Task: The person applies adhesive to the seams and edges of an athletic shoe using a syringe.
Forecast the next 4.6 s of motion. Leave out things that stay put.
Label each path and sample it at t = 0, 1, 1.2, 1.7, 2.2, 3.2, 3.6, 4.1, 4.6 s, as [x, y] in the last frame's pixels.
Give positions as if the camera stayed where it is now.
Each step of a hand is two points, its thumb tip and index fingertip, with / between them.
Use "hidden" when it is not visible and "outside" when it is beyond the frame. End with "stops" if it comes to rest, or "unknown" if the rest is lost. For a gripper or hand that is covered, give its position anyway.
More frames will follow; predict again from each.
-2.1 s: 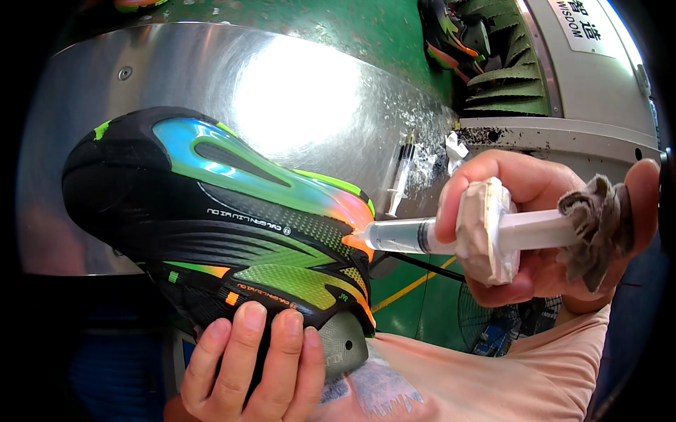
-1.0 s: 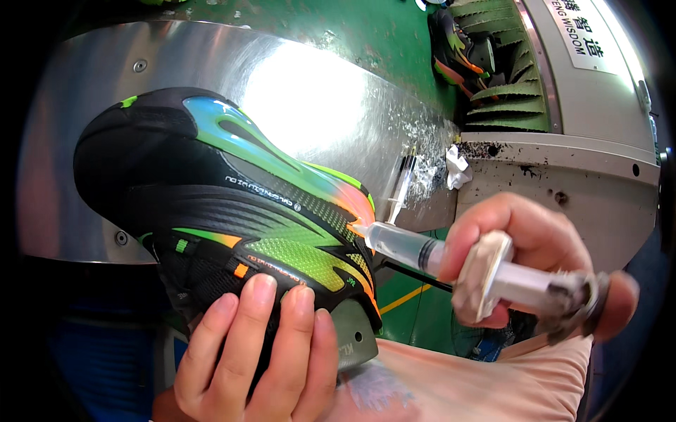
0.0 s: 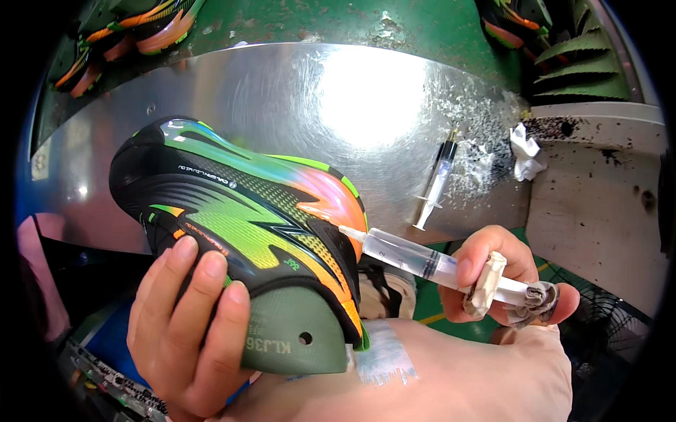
large clear syringe with cloth-wrapped grips: [449, 271] [387, 268] [519, 175] [486, 177] [437, 231] [420, 191] [511, 185] [466, 280] [391, 256]
black, green and orange athletic shoe: [248, 227] [218, 180] [227, 188] [211, 201] [217, 193] [209, 202] [208, 212] [217, 200] [216, 203]
left hand: [268, 341]/[229, 289] [174, 143]/[194, 35] [167, 227]/[172, 196] [180, 249]/[164, 260] [174, 251]/[165, 256] [187, 257]/[172, 269] [189, 268]/[175, 283] [181, 260]/[172, 274] [183, 264]/[175, 276]
right hand: [607, 292]/[442, 265] [487, 363]/[350, 246] [558, 233]/[498, 144] [520, 214]/[502, 157] [355, 378]/[433, 202] [462, 324]/[419, 138] [530, 223]/[512, 161] [596, 256]/[498, 268] [545, 207]/[380, 231]

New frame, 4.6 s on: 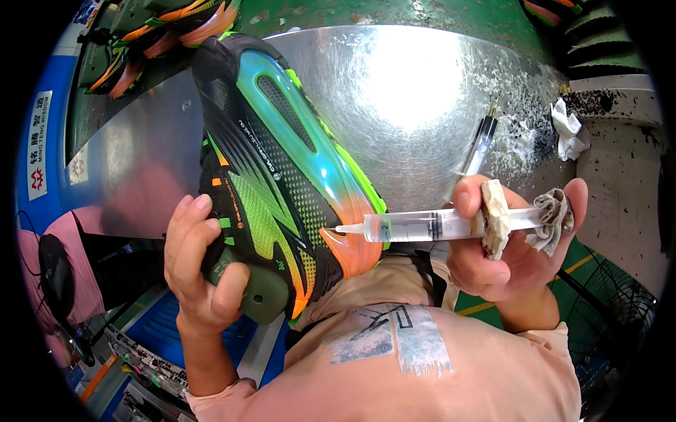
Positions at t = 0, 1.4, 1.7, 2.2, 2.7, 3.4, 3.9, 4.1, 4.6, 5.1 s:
large clear syringe with cloth-wrapped grips: [459, 224] [498, 175] [510, 161] [484, 158] [508, 152] [514, 143] [516, 153] [504, 167] [478, 182] [523, 183]
black, green and orange athletic shoe: [277, 185] outside outside outside outside stops
black, green and orange athletic shoe: [195, 19] [195, 19] [195, 19] [195, 19] [195, 19] [199, 87] [281, 149] [294, 144] [254, 187] [253, 199]
left hand: [242, 250]/[235, 261] [483, 11]/[517, 6] outside [455, 2]/[468, 9] outside [127, 107]/[143, 106] [220, 175]/[273, 114] [255, 185]/[296, 150] [225, 242]/[207, 197] [252, 254]/[243, 229]
right hand: [593, 172]/[452, 195] [448, 231]/[489, 174] [470, 221]/[501, 156] [446, 215]/[478, 155] [471, 211]/[500, 147] [510, 185]/[506, 131] [475, 185]/[511, 144] [468, 199]/[502, 158] [450, 230]/[475, 172] [513, 225]/[518, 172]

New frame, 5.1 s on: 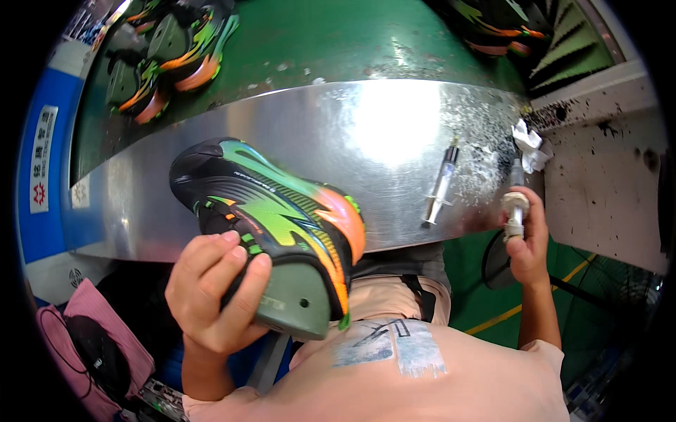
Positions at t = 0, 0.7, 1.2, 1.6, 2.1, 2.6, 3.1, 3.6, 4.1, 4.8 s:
large clear syringe with cloth-wrapped grips: [515, 198] [514, 177] [498, 197] [514, 198] [431, 170] [433, 181] [499, 243] [512, 296] [456, 292] [500, 259]
black, green and orange athletic shoe: [272, 232] [300, 182] [291, 188] [281, 230] [322, 224] [338, 224] [330, 247] [291, 273] [286, 244] [313, 226]
left hand: [271, 285]/[264, 260] [288, 235]/[283, 163] [275, 247]/[279, 206] [306, 306]/[309, 290] [366, 312]/[373, 310] [389, 326]/[400, 326] [367, 345]/[376, 352] [314, 358]/[319, 366] [306, 345]/[311, 349] [343, 358]/[351, 350]
right hand: [510, 238]/[510, 190] [507, 216]/[510, 168] [482, 238]/[493, 190] [513, 226]/[515, 184] [598, 102]/[380, 145] [645, 137]/[379, 163] [645, 243]/[478, 234] unknown

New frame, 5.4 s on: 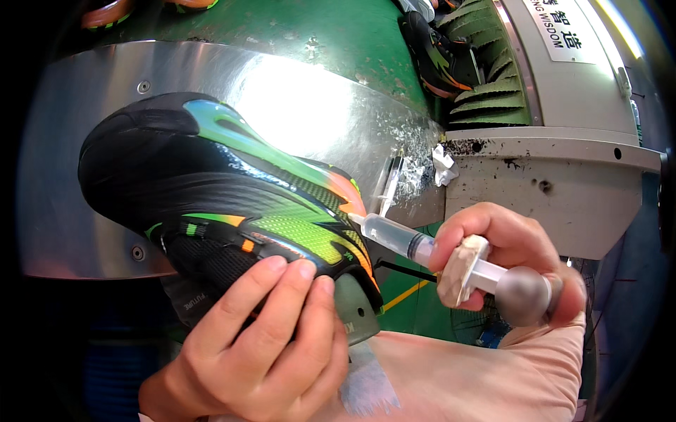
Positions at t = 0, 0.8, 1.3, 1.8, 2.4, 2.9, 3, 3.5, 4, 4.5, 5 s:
large clear syringe with cloth-wrapped grips: [449, 262] [314, 279] [352, 247] [406, 179] [429, 191] stops
slim syringe with black liquid: [390, 185] [390, 185] [390, 185] [390, 185] [287, 175] [382, 188] [408, 195] [453, 139] [120, 139] [161, 235] [208, 371]
black, green and orange athletic shoe: [232, 206] [119, 245] [123, 173] [77, 125] [88, 140] [89, 189] [89, 219] [126, 251] [176, 266] [171, 272] [119, 284]
left hand: [318, 327]/[326, 325] [106, 314]/[89, 257] [78, 101]/outside unknown
right hand: [625, 273]/[429, 238] [465, 274]/[280, 259] [439, 315]/[241, 239] [364, 291]/[376, 169] [244, 230]/[263, 172] [361, 191]/[366, 166] [401, 209]/[389, 178] [602, 181]/[502, 126] outside/[206, 108] [635, 207]/[318, 244] [591, 359]/[340, 341]

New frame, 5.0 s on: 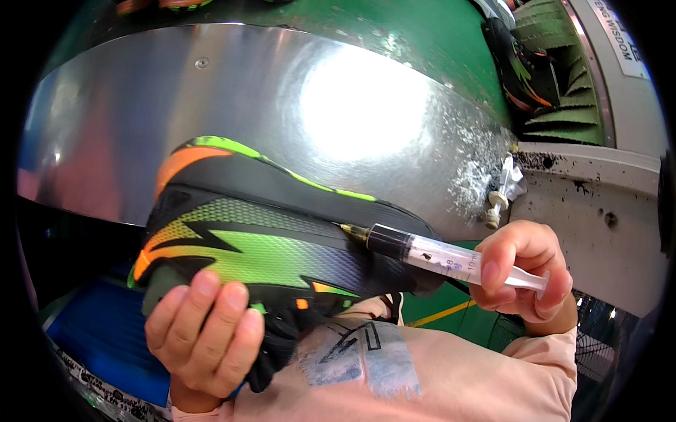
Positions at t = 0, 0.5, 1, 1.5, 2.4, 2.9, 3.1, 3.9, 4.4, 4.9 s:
slim syringe with black liquid: [444, 258] [510, 272] [489, 236] [474, 224] [475, 226] [448, 254] [438, 271] [448, 193] [468, 181] [493, 196]
black, green and orange athletic shoe: [275, 243] [290, 236] [284, 214] [237, 202] [333, 202] [394, 200] [392, 208] [396, 204] [347, 213] [337, 234]
left hand: [245, 325]/[252, 310] [218, 309]/[221, 289] [201, 279]/[163, 128] [170, 288]/[83, 164] [318, 302]/[259, 261] [372, 241]/[329, 230] [369, 241]/[326, 230] [385, 250]/[347, 234] [320, 286]/[179, 158] [378, 367]/[244, 307]
right hand: [589, 282]/[462, 270] [595, 308]/[503, 295] [550, 260]/[466, 247] [521, 263]/[447, 240] [503, 287]/[448, 237] [440, 344]/[445, 278] [428, 357]/[437, 291] [398, 258]/[441, 204] [446, 198]/[460, 175] [472, 224]/[477, 202]

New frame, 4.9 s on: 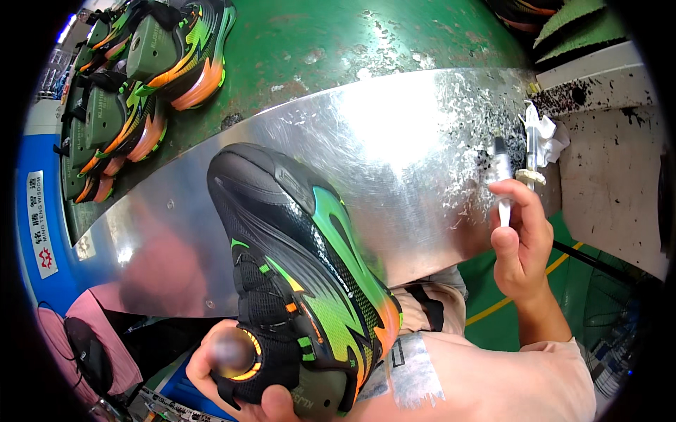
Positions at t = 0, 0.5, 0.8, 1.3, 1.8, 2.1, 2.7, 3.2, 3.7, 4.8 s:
slim syringe with black liquid: [503, 179] [417, 223] [392, 215] [409, 277] [483, 159] [463, 199] [434, 203] [450, 199] [460, 180] [264, 231]
black, green and orange athletic shoe: [301, 285] [311, 275] [313, 277] [306, 276] [285, 288] [263, 269] outside outside stops
black, green and orange athletic shoe: [185, 55] [185, 55] [185, 55] [185, 55] [185, 55] [185, 55] [185, 55] [194, 80] [219, 203] [318, 274]
left hand: [288, 410]/[216, 353] [301, 407]/[226, 346] [310, 414]/[230, 352] [301, 415]/[221, 348] [269, 371]/[208, 317] [231, 340]/[176, 292] outside [180, 80]/[171, 74] [196, 241]/[164, 195] [348, 332]/[357, 322]
right hand: [487, 223]/[492, 187] [613, 228]/[448, 232] [611, 222]/[419, 220] [517, 381]/[442, 293] [460, 207]/[471, 170] [441, 257]/[447, 220] [405, 261]/[415, 220] [432, 239]/[444, 202] [462, 209]/[462, 177] [220, 50]/[269, 214]

